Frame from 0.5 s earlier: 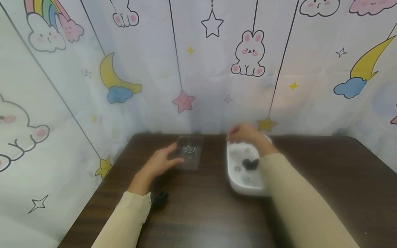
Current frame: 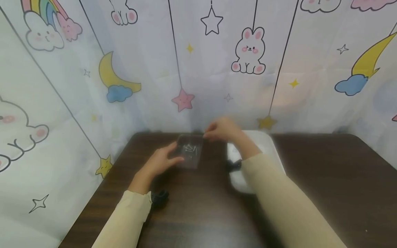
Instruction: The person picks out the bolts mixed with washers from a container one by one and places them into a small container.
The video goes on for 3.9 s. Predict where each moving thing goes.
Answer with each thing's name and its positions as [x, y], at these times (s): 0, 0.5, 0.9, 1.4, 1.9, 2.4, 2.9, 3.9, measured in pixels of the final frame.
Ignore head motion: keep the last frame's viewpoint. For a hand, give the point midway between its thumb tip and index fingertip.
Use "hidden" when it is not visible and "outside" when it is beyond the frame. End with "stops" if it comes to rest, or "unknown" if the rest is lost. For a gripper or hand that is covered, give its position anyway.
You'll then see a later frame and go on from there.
small silver bolt: [203, 137] [189, 150] [187, 153] hidden hidden hidden hidden [196, 158]
right hand: [206, 136] [192, 152] [190, 158] [191, 159] [190, 159] [190, 159] [190, 159] [229, 139]

